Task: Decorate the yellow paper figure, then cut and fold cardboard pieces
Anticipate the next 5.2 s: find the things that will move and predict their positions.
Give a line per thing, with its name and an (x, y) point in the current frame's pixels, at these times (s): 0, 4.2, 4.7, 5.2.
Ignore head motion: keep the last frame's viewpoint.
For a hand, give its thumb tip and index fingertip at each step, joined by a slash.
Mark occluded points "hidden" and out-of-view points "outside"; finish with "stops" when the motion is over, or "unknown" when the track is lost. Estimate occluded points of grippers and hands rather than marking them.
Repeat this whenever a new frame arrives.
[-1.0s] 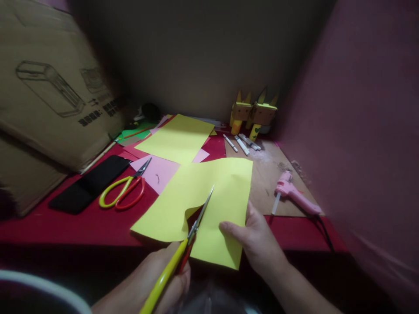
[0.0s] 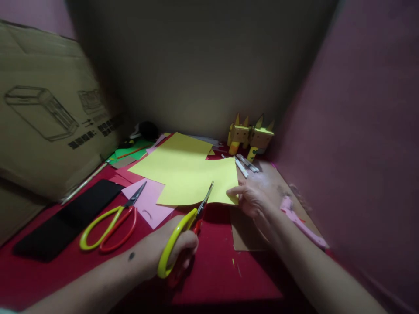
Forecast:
scissors with yellow and red handles: (198, 212) (200, 197) (202, 190) (204, 188)
yellow paper strip: (223, 181) (218, 194) hidden hidden
left hand: (195, 243)/(191, 257) (196, 219)/(198, 227) (196, 220)/(199, 224) (199, 215)/(202, 217)
right hand: (226, 195)/(226, 180) (222, 166)/(218, 169) unknown

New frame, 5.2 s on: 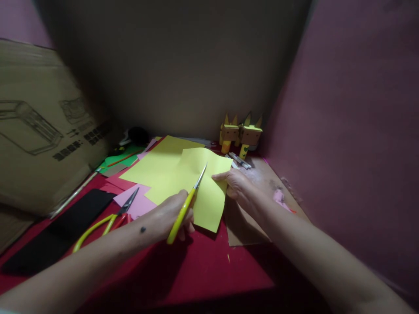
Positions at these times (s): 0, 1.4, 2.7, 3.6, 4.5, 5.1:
scissors with yellow and red handles: (195, 189) (196, 175) (194, 180) (195, 176) (194, 168) (191, 156)
left hand: (192, 216)/(195, 217) (202, 202)/(200, 208) (201, 212)/(198, 205) (204, 203)/(196, 198) (202, 190)/(197, 185) (196, 167)/(191, 180)

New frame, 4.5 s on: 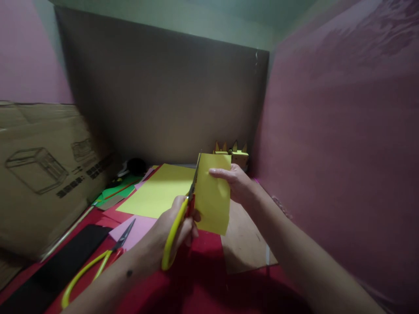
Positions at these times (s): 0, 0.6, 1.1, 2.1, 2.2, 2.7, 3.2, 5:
scissors with yellow and red handles: (190, 195) (187, 184) (186, 183) (189, 194) (187, 193) (187, 193) (184, 194) (169, 185)
yellow paper strip: (213, 194) (212, 196) (212, 199) (212, 208) (212, 205) (215, 198) (224, 186) (217, 204)
wide yellow paper piece: hidden (196, 176) (191, 187) stops
left hand: (198, 215)/(193, 211) (191, 194)/(187, 206) (196, 199)/(193, 193) (202, 211)/(194, 205) (202, 210)/(193, 203) (200, 209)/(192, 205) (200, 205)/(195, 194) (178, 202)/(175, 181)
right hand: (209, 171)/(207, 170) (211, 172)/(209, 170) (215, 175)/(211, 175) (213, 207)/(211, 191) (212, 210)/(210, 194) (221, 193)/(217, 190) (226, 186)/(221, 179) (220, 198)/(216, 194)

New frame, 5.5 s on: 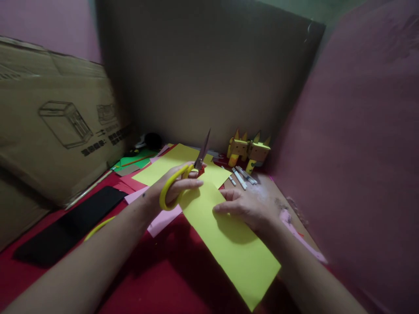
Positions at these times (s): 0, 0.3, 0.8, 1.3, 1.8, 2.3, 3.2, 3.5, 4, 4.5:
scissors with yellow and red handles: (196, 167) (192, 168) (207, 183) (208, 185) (207, 185) (208, 186) (207, 186) stops
yellow paper strip: (228, 240) (231, 183) (241, 172) (232, 180) (229, 185) (229, 187) (226, 188) (225, 189) (222, 192) (220, 195)
left hand: (203, 180)/(204, 167) (204, 180)/(200, 170) (214, 190)/(210, 185) (211, 192)/(210, 186) (210, 193)/(207, 191) (208, 193)/(209, 187) (208, 199)/(211, 191) (208, 201)/(211, 191) (208, 197)/(209, 190) (207, 197)/(209, 188)
right hand: (215, 212)/(206, 201) (242, 167)/(237, 167) (254, 165)/(253, 160) (242, 172)/(239, 167) (239, 175)/(235, 170) (240, 174)/(235, 171) (235, 177)/(232, 173) (236, 177)/(231, 173) (232, 179)/(228, 176) (229, 182)/(225, 180)

